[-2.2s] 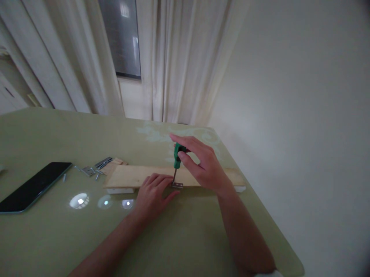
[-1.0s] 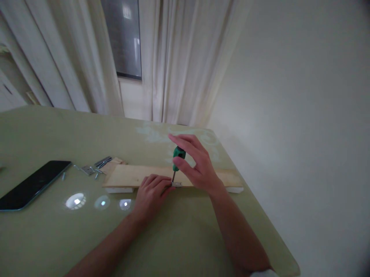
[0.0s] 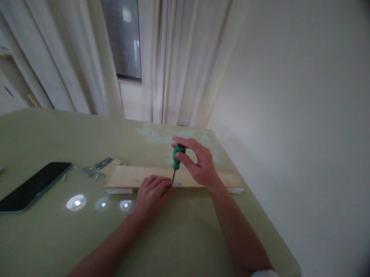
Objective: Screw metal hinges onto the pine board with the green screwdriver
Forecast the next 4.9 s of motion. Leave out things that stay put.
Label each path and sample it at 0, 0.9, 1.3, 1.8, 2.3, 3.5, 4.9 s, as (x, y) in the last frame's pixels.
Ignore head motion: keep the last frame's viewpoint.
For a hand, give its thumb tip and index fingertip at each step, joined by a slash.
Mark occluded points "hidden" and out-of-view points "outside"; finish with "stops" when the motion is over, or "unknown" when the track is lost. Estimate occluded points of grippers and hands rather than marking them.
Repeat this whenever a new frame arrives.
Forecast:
right hand: (178, 155)/(172, 140) (180, 155)/(172, 142) (172, 160)/(171, 143) (177, 155)/(174, 147) (183, 158)/(176, 144) (178, 156)/(173, 146) (173, 160)/(165, 148)

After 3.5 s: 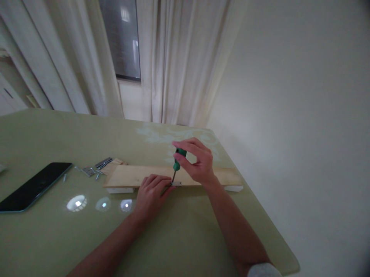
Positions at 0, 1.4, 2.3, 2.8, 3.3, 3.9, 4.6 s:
right hand: (177, 154)/(173, 144) (173, 158)/(165, 147) (180, 154)/(169, 138) (178, 157)/(167, 142) (175, 160)/(166, 139) (174, 159)/(168, 145) (175, 160)/(167, 142)

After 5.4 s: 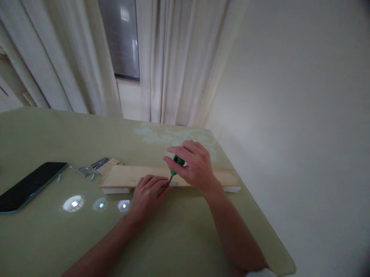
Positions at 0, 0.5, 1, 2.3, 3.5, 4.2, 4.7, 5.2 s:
green screwdriver: (175, 168) (173, 167) (172, 167) (169, 163) (174, 167) (171, 165) (171, 167) (174, 166)
right hand: (164, 159)/(163, 151) (167, 160)/(163, 145) (167, 159)/(163, 150) (165, 161)/(157, 140) (164, 158)/(165, 151) (168, 157)/(160, 145) (165, 164)/(160, 151) (168, 160)/(166, 152)

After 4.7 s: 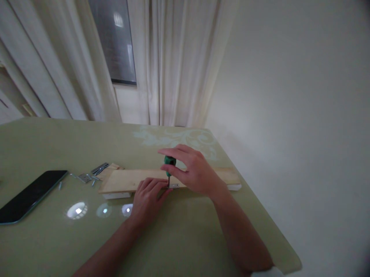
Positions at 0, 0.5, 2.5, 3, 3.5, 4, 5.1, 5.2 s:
green screwdriver: (169, 168) (173, 167) (173, 164) (197, 152) (195, 154) (193, 157) (184, 160) (183, 160)
small silver screw: hidden hidden hidden (176, 175) (178, 183) (179, 185) (179, 181) (179, 182)
left hand: (170, 188)/(169, 186) (170, 188)/(168, 185) (103, 162)/(101, 163) (175, 173)/(177, 174) (178, 180)/(179, 183) (179, 184)/(176, 186) stops
right hand: (163, 166)/(158, 153) (166, 161)/(164, 153) (166, 162)/(165, 148) (193, 146)/(193, 134) (190, 148)/(190, 135) (186, 151)/(186, 140) (180, 155)/(172, 139) (175, 154)/(172, 140)

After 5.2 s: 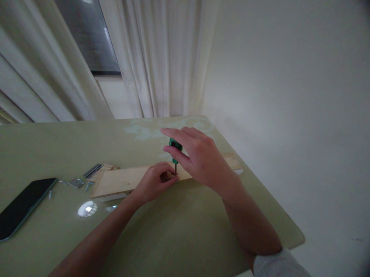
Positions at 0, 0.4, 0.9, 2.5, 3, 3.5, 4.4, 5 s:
right hand: (165, 148)/(160, 132) (161, 153)/(154, 139) (164, 147)/(159, 135) (165, 161)/(160, 146) (171, 150)/(168, 144) (169, 149)/(175, 140) (177, 162)/(175, 150) (180, 158)/(181, 160)

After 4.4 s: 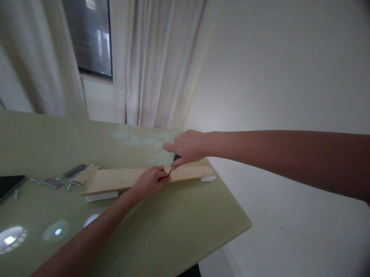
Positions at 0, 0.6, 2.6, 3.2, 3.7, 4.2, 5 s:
right hand: (174, 162)/(172, 155) (177, 160)/(176, 162) (171, 163)/(175, 159) (169, 162)/(170, 158) (178, 161)/(178, 156) (177, 163)/(173, 157) (174, 159)/(168, 162)

